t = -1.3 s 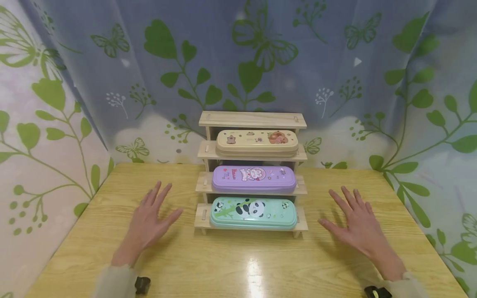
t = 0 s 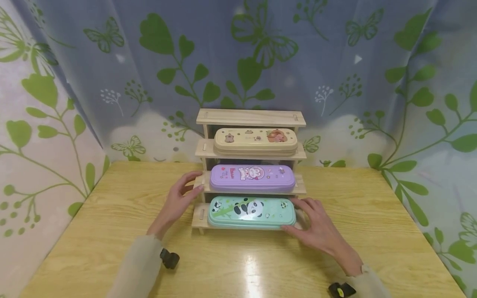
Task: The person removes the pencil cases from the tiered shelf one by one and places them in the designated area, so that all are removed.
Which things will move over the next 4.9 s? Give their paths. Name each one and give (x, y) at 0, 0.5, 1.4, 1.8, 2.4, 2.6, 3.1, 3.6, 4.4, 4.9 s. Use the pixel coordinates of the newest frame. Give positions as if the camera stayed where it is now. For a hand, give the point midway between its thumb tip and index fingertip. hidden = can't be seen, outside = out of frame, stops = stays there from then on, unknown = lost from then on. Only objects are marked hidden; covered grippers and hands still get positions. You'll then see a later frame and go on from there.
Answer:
mint green panda pencil case: (252, 212) (259, 212) (288, 211) (307, 213) (349, 214) (361, 210) (363, 194) (347, 189) (329, 195) (324, 199)
right hand: (284, 209) (290, 211) (317, 210) (338, 213) (382, 218) (393, 218) (384, 208) (361, 200) (339, 212) (333, 219)

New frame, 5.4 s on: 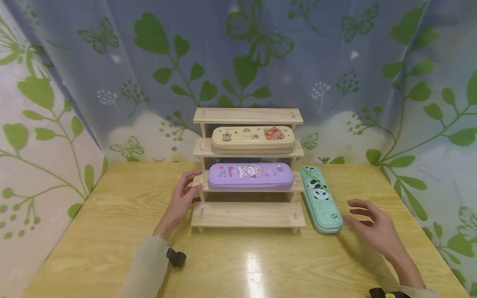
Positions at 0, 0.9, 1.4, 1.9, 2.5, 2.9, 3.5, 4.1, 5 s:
purple bunny pencil case: (250, 175) (250, 175) (250, 175) (250, 176) (250, 180) (250, 184) (265, 190) (301, 189) (358, 183)
right hand: (341, 206) (303, 185) (286, 174) (283, 172) (279, 180) (280, 185) (295, 188) (331, 193) (383, 197)

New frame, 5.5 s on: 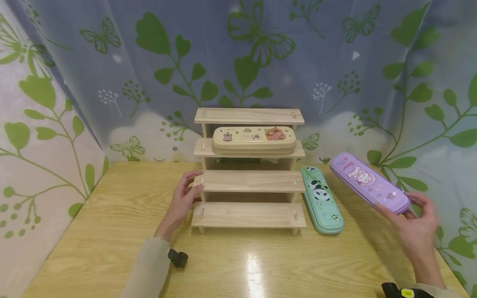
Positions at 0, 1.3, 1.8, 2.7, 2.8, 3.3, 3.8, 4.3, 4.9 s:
purple bunny pencil case: (368, 184) (349, 198) (346, 182) stops
cream cartoon pencil case: (254, 138) (254, 138) (254, 138) (254, 139) (254, 138) (253, 141) (254, 143) (264, 149) (305, 154)
right hand: (383, 198) (358, 215) (338, 185) (290, 142) (288, 140) (281, 140) (279, 149) (289, 156) (329, 170)

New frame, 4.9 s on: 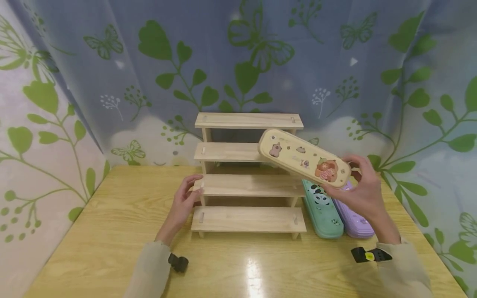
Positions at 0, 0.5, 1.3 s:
cream cartoon pencil case: (305, 158) (338, 168) (375, 185)
right hand: (328, 173) (359, 188) (388, 204)

